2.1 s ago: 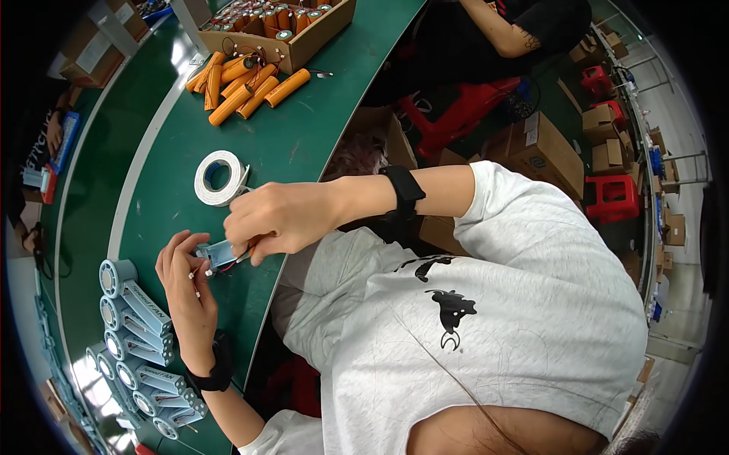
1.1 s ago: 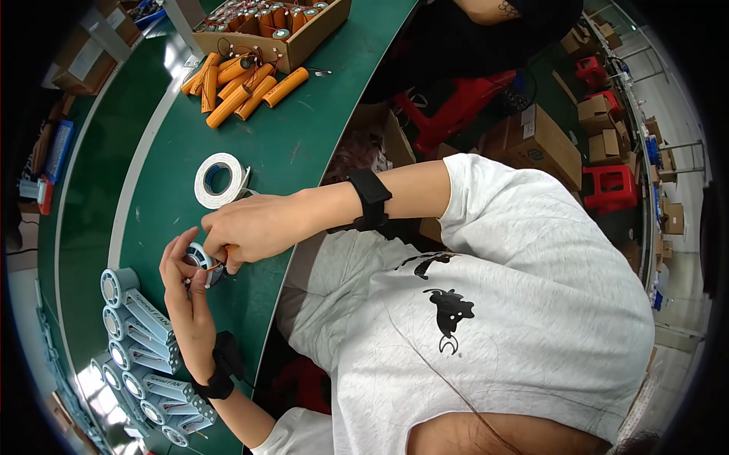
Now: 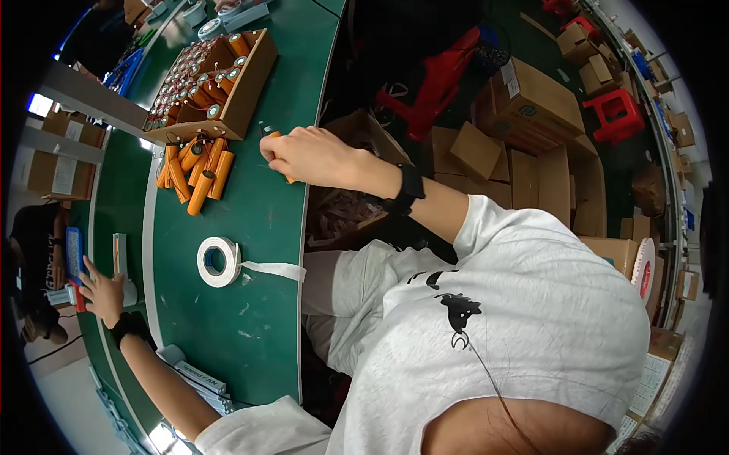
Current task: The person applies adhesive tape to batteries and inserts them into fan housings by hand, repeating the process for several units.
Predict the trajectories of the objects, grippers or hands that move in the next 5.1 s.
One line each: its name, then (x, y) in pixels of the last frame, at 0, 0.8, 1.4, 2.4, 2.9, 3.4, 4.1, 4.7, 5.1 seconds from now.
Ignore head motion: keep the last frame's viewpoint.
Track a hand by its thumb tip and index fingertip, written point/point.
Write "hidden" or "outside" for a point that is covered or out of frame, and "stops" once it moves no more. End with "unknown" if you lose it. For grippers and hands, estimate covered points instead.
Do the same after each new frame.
white tape roll: (218, 262) (166, 379) (222, 368) (225, 313) (226, 267) stops
light blue fan housing: (185, 369) (185, 369) (185, 369) (185, 369) (185, 367) (227, 371) (223, 376) (222, 395) (225, 393)
orange battery: (282, 158) (258, 291) (234, 348) (172, 156) (240, 417) (234, 419) (221, 424) (237, 409) (242, 392)
left hand: (122, 277)/(97, 257) (186, 380)/(155, 359) (246, 362)/(216, 352) (249, 304)/(246, 304) (173, 382)/(149, 350) (231, 370)/(216, 360) (231, 359)/(225, 363) (221, 362)/(212, 356) (234, 375)/(202, 348)
right hand: (281, 164)/(291, 157) (258, 313)/(254, 299) (230, 338)/(221, 334) (181, 112)/(172, 120) (253, 402)/(249, 395) (304, 340)/(297, 336) (255, 372)/(231, 364) (249, 356)/(237, 352) (253, 354)/(229, 349)

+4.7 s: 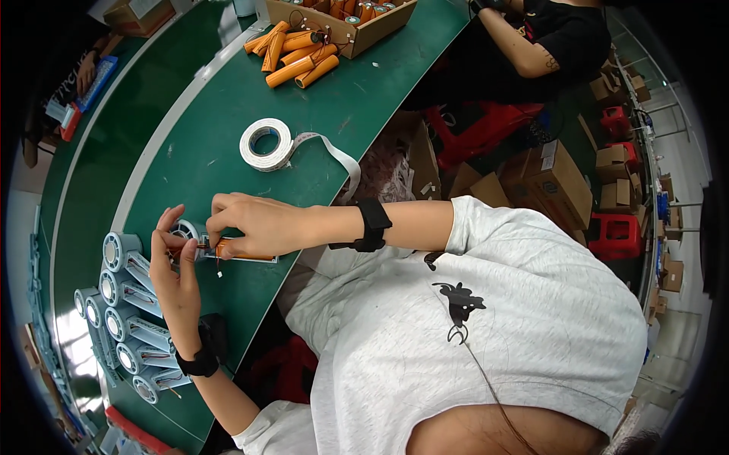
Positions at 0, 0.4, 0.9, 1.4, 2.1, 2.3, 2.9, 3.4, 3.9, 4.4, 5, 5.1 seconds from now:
white tape roll: (265, 144) (265, 144) (265, 144) (265, 144) (141, 229) (177, 246) (209, 222) (213, 221) (214, 222) (201, 219) (247, 192) (249, 185)
light blue fan housing: (205, 243) (214, 241) (115, 141) (222, 21) stops
orange battery: (241, 249) (254, 237) (137, 117) (240, 8) (240, 8) (240, 8) (240, 8) (240, 8) (240, 8) (240, 8) hidden hidden
orange battery: (318, 71) (318, 71) (318, 71) (320, 60) (294, 173) (282, 184) (269, 175) (257, 175) (259, 185) (236, 160) (276, 101) (284, 94)
left hand: (190, 242)/(185, 229) (196, 266)/(182, 211) (98, 181)/(92, 150) (236, 156)/(237, 125) (157, 236)/(133, 204) (197, 251)/(173, 219) (231, 235)/(220, 210) (232, 236)/(221, 211) (234, 238)/(219, 213) (235, 217)/(218, 216) (275, 202)/(266, 189) (278, 200)/(269, 186)
right hand: (227, 251)/(217, 239) (229, 255)/(205, 236) (306, 96)/(293, 82) (333, 96)/(335, 83) (279, 208)/(278, 197) (279, 200)/(264, 192) (252, 154)/(231, 166) (247, 174)/(232, 173) (248, 184)/(238, 184) (229, 167)/(231, 162) (272, 81)/(265, 86) (284, 71)/(275, 76)

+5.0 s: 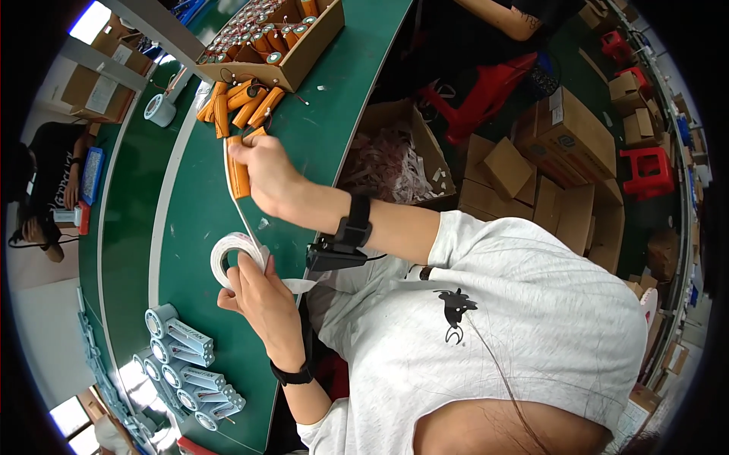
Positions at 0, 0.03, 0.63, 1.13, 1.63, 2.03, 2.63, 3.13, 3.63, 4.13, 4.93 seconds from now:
white tape roll: (238, 260) (237, 255) (292, 254) (232, 204) (239, 207) stops
light blue fan housing: (173, 328) (173, 328) (173, 328) (173, 328) (207, 305) (218, 306) (227, 304) (219, 306) (213, 308) (209, 320) (205, 316)
orange battery: (238, 167) (242, 158) (267, 73) (247, 185) (260, 327) (296, 321) (246, 288) (232, 311) (229, 309) hidden hidden
left hand: (266, 259)/(254, 252) (268, 258)/(255, 250) (300, 267)/(298, 253) (237, 207)/(231, 206) (202, 296)/(186, 283) (222, 310)/(212, 305) (216, 309)/(207, 297) (215, 310)/(206, 294) (215, 309)/(200, 290) (211, 309)/(202, 294) (217, 308)/(208, 296)
right hand: (225, 153)/(223, 157) (231, 140)/(228, 145) (265, 52)/(261, 56) (243, 160)/(232, 160) (277, 334)/(267, 326) (318, 315)/(309, 311) (259, 298)/(244, 284) (246, 316)/(228, 309) (243, 310)/(233, 298) (239, 309)/(233, 302) (239, 307)/(228, 300)

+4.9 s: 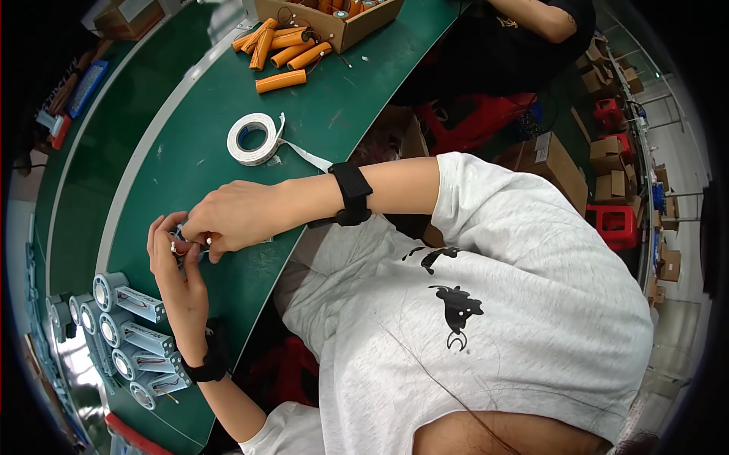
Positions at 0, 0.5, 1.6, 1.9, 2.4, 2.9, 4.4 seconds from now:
white tape roll: (253, 139) (253, 139) (244, 147) (193, 180) (203, 231) (265, 251) (209, 224)
light blue fan housing: (185, 239) (197, 227) (233, 12) stops
orange battery: hidden (221, 229) (238, 4) stops
orange battery: (281, 81) (281, 81) (297, 150) (282, 195) (306, 121) (237, 109) (219, 164)
left hand: (189, 247)/(185, 228) (175, 261)/(173, 210) (252, 180)/(242, 157) (220, 201)/(199, 165) (212, 245)/(199, 216) (297, 272)/(297, 243) (230, 233)/(230, 225)
right hand: (215, 253)/(203, 241) (215, 233)/(207, 219) (282, 174)/(295, 167) (275, 214)/(292, 203) (295, 103)/(284, 129) (216, 107)/(219, 124) (203, 155)/(196, 150)

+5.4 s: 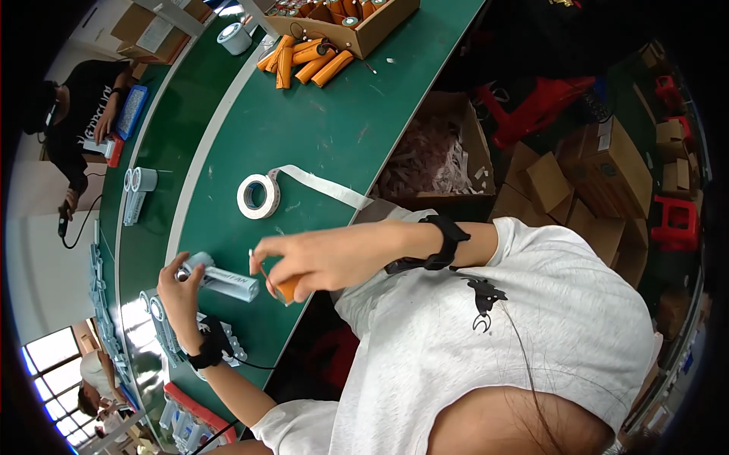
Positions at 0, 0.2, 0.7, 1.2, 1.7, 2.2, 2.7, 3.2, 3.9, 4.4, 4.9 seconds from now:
white tape roll: (259, 196) (259, 196) (259, 196) (259, 196) (259, 196) (259, 196) (259, 196) (259, 196) (248, 193) (179, 302) (253, 263)
light blue fan housing: (212, 275) (258, 264) (260, 270) (252, 259) (250, 257) (251, 262) (255, 269) (123, 231) (169, 134) stops
orange battery: (290, 287) (319, 282) (312, 287) (230, 285) (240, 277) (257, 268) (263, 243) (125, 209) (153, 159) stops
orange battery: (333, 68) (333, 68) (333, 68) (333, 68) (333, 68) (333, 68) (333, 68) (333, 68) (335, 154) (301, 207) (261, 245)
left hand: (201, 271)/(182, 253) (247, 259)/(224, 246) (260, 285)/(252, 275) (247, 278)/(245, 257) (249, 279)/(248, 267) (252, 278)/(241, 264) (250, 282)/(236, 247) (124, 237)/(111, 228) (269, 209)/(251, 191) (183, 308)/(172, 282) (272, 270)/(255, 252)
right hand: (300, 297)/(282, 290) (333, 291)/(329, 287) (351, 277)/(348, 271) (271, 255)/(248, 244) (276, 255)/(264, 253) (275, 254)/(250, 255) (284, 259)/(250, 263) (340, 94)/(330, 89) (322, 183)/(312, 169) (286, 235)/(289, 231) (266, 265)/(260, 241)

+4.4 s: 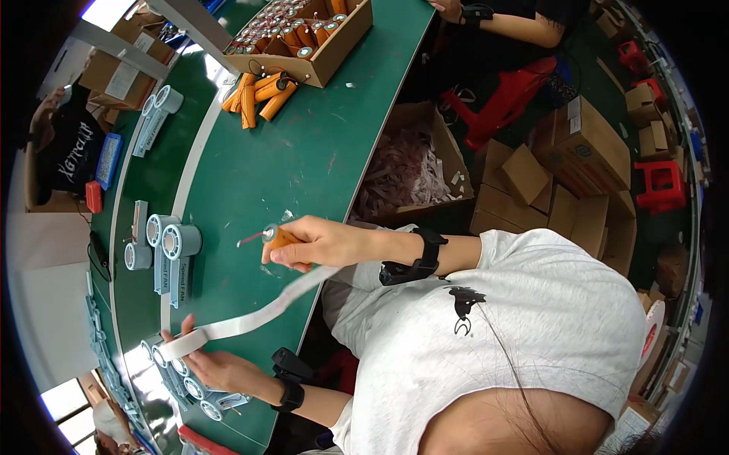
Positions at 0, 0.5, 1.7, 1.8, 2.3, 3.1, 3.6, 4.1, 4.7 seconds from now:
white tape roll: (183, 344) (247, 299) (242, 303) (235, 308) (243, 310) stops
light blue fan housing: (197, 361) (197, 361) (197, 361) (197, 361) hidden hidden hidden (194, 363) (210, 353)
orange battery: (285, 242) (253, 284) (311, 73) (312, 105) (339, 128) (541, 183) (499, 130) (351, 214) (267, 329)
pair of light blue fan housings: (172, 250) (172, 250) (172, 250) (172, 250) (171, 244) outside outside outside hidden
left hand: (188, 349)/(174, 325) (266, 303)/(248, 288) (262, 311)/(256, 302) (244, 318)/(241, 316) (189, 276)/(154, 251) outside (293, 28)/outside (187, 357)/(172, 362) (193, 349)/(173, 348)
right hand: (274, 271)/(277, 266) (260, 302)/(251, 279) (316, 54)/(316, 49) (315, 80)/(313, 75) (334, 120)/(330, 112) (543, 173)/(543, 167) (496, 131)/(495, 120) (359, 224)/(342, 216) (277, 338)/(274, 332)

